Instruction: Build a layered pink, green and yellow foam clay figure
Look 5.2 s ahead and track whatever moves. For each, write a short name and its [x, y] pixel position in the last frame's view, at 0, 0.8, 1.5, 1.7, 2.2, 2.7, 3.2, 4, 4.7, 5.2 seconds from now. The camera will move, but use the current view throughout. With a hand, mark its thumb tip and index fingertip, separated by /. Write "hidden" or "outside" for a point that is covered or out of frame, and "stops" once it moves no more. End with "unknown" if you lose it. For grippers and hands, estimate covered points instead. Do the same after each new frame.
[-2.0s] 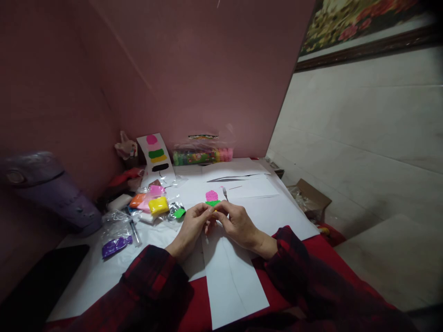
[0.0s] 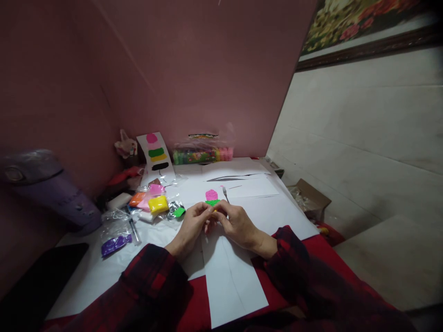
left hand: [217, 206]/[213, 215] [217, 207]/[213, 212] [213, 205]/[208, 207] [213, 206]/[209, 207] [218, 209]/[216, 207] stops

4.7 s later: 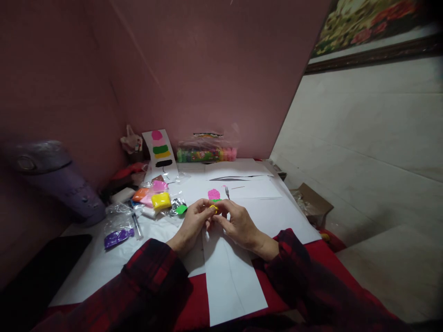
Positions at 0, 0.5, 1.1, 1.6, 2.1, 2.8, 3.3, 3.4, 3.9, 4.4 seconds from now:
right hand: [215, 215]/[212, 209] [215, 215]/[213, 212] [215, 216]/[212, 213] [216, 217]/[213, 213] [216, 217]/[212, 213] [217, 212]/[216, 214] [220, 203]/[220, 205] [221, 204]/[216, 206] [218, 207]/[217, 209] [218, 208]/[219, 210]

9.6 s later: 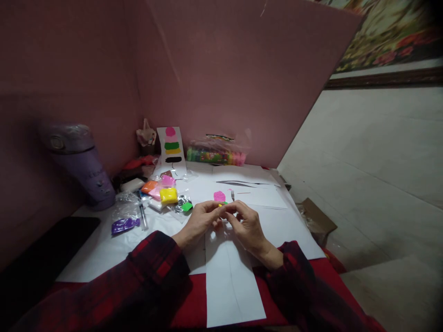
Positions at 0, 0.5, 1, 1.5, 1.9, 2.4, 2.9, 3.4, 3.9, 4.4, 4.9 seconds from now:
left hand: [228, 206]/[228, 211] [227, 206]/[226, 214] [226, 207]/[227, 206] [228, 210]/[227, 206] [230, 210]/[228, 206] [230, 211]/[228, 208] [230, 211]/[227, 209] [229, 212]/[227, 210] [232, 215]/[228, 209] [228, 207]/[225, 214] [225, 203]/[222, 213]
right hand: [226, 211]/[222, 213] [225, 213]/[221, 212] [226, 210]/[224, 210] [228, 208]/[224, 210] [230, 208]/[225, 210] [229, 209]/[224, 209] [228, 208]/[230, 220] stops

